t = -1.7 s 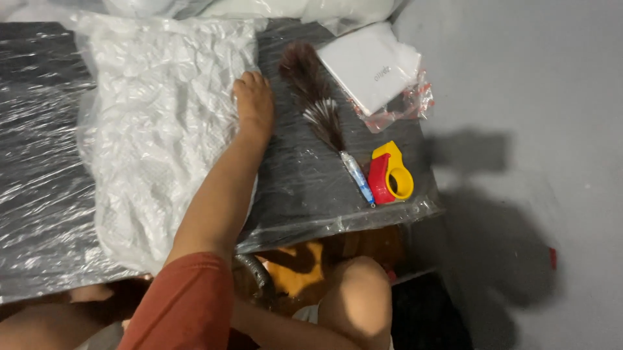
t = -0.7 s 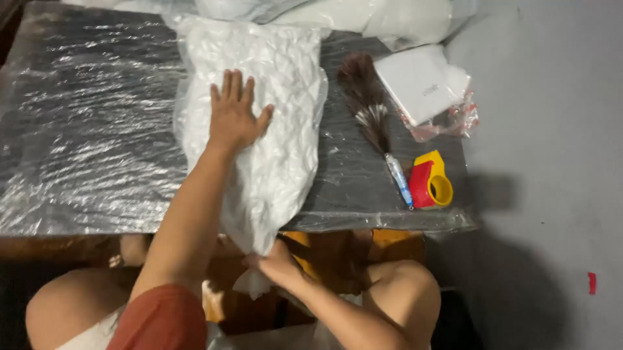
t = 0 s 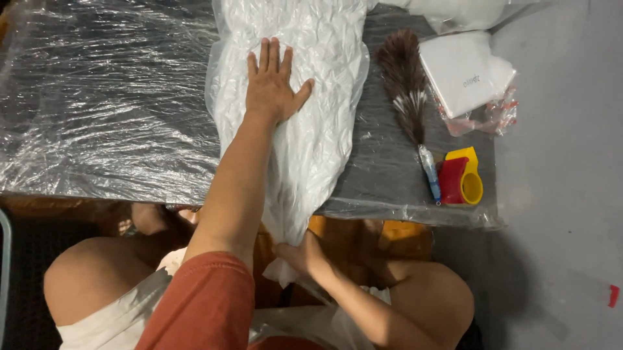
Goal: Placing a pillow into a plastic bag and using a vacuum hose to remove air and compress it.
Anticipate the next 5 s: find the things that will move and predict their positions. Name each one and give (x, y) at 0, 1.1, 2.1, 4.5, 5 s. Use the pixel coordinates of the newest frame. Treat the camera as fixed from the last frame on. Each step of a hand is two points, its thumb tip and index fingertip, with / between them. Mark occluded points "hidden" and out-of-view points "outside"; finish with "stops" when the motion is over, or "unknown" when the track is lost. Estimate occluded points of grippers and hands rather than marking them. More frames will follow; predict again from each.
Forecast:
left hand: (313, 80)/(289, 47) (282, 138)/(266, 107) (331, 78)/(307, 49) outside outside

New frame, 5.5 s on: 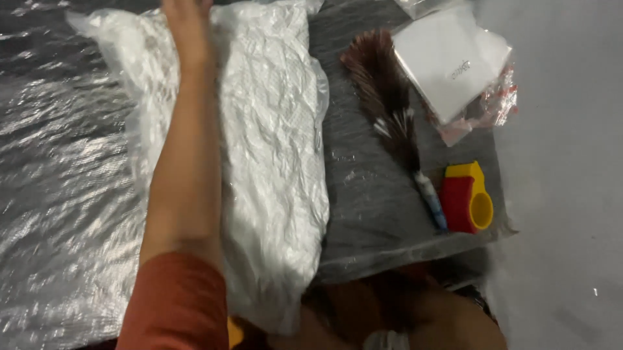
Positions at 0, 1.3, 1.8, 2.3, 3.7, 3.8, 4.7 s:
white pillow in clear plastic bag: hidden (228, 150) (236, 154) (232, 143) (243, 150) (243, 149) (248, 168)
vacuum hose with grey nozzle: hidden (310, 303) (318, 308) (326, 306) hidden hidden outside
left hand: outside (339, 98)/(328, 98) (362, 201)/(319, 187) (361, 105)/(350, 102) (126, 110)/(129, 124) (121, 109)/(126, 124) (213, 223)/(172, 203)

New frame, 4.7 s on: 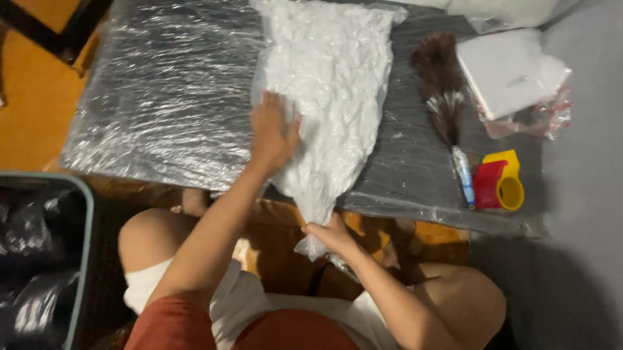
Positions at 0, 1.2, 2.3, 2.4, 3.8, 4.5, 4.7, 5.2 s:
vacuum hose with grey nozzle: (338, 262) (338, 266) (337, 266) (337, 264) (343, 229) (336, 266) stops
left hand: (295, 118)/(275, 98) (371, 145)/(347, 114) (364, 129)/(332, 95) (360, 123)/(330, 89) (313, 25)/(289, 8) (315, 158)/(286, 123) (313, 157)/(286, 123) (310, 152)/(286, 119)

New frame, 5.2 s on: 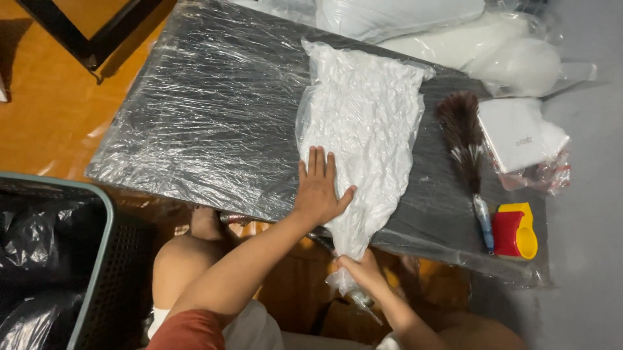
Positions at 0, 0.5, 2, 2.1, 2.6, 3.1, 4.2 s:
left hand: (356, 186)/(331, 152) (356, 186)/(330, 153) (355, 186)/(331, 153) (355, 186)/(331, 153) (355, 186)/(331, 153) (356, 187)/(332, 154) (339, 179)/(321, 180)

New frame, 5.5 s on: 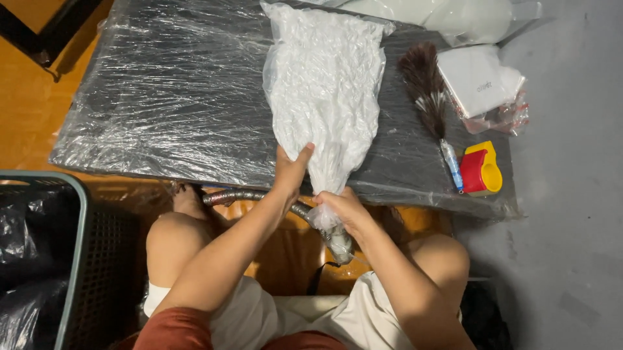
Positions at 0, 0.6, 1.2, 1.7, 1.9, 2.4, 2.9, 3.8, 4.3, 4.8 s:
vacuum hose with grey nozzle: (337, 241) (333, 244) (325, 251) (322, 233) (319, 232) (310, 231) (303, 232) (304, 226) (326, 265) (266, 253)
left hand: (317, 141)/(297, 141) (330, 188)/(316, 196) (301, 197)/(317, 200) (340, 217)/(320, 211) (334, 220)/(318, 211) (328, 234)/(313, 225) (322, 236)/(306, 231) (314, 223)/(310, 234) (324, 269)/(316, 264) (235, 235)/(253, 237)
right hand: (314, 198)/(317, 195) (308, 190)/(306, 193) (309, 185)/(303, 189) (309, 164)/(307, 174) (310, 154)/(307, 164) (310, 147)/(304, 157) (306, 151)/(302, 160) (300, 156)/(300, 163) (317, 157)/(311, 155) (307, 159)/(329, 154)

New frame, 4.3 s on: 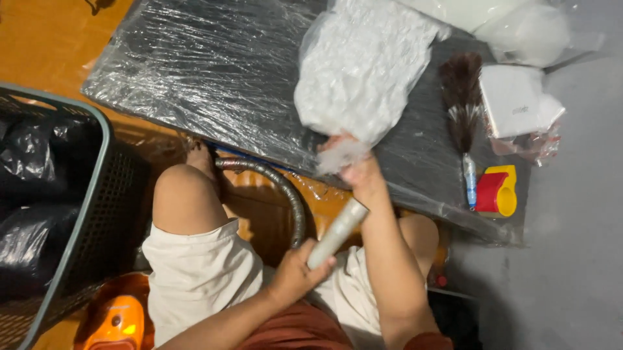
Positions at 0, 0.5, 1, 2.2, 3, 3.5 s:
white pillow in clear plastic bag: (362, 68) (370, 67) (371, 67) (368, 71) (353, 90) (367, 75)
vacuum hose with grey nozzle: (326, 248) (271, 223) (315, 189) (342, 228) stops
left hand: (326, 249)/(319, 244) (246, 199)/(262, 205) (280, 167)/(292, 166) (291, 209)/(301, 214) outside outside
right hand: (342, 141)/(337, 138) (331, 142)/(352, 142) (327, 150)/(340, 156) (345, 156)/(359, 156) (360, 160)/(370, 155) (353, 165)/(362, 159)

